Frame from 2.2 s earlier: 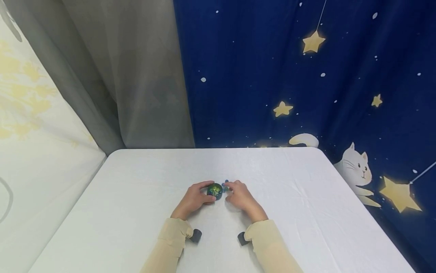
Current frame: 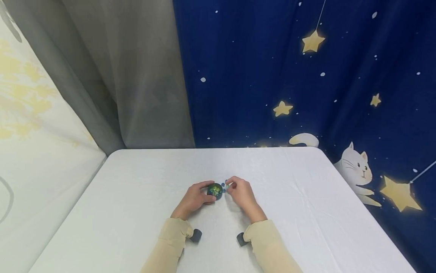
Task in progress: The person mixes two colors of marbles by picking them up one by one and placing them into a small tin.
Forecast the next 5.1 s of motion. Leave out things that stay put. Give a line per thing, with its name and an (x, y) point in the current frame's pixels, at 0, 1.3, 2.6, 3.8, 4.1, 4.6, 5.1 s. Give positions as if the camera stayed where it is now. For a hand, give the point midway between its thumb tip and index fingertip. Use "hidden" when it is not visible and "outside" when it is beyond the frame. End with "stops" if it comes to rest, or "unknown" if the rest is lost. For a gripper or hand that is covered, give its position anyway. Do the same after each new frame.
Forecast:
right hand: (223, 187) (216, 183) (221, 188) (221, 195) (221, 196) (221, 196) (222, 192)

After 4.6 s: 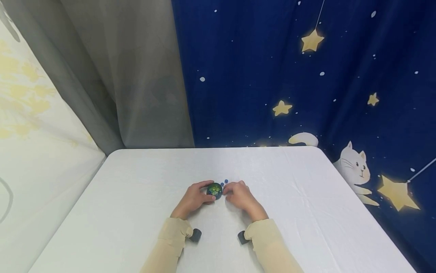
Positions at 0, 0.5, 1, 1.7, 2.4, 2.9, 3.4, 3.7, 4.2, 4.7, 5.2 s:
right hand: (221, 195) (221, 192) (221, 189) (220, 185) (216, 184) (215, 183) (220, 183) (222, 183) (221, 187) stops

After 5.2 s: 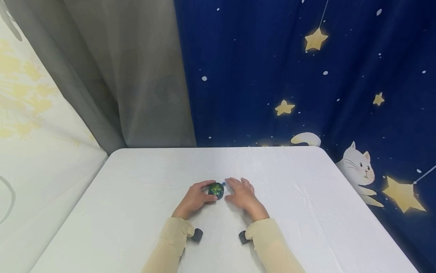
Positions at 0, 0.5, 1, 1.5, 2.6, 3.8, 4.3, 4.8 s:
right hand: (222, 188) (223, 183) (225, 182) (223, 181) (216, 181) (222, 183) stops

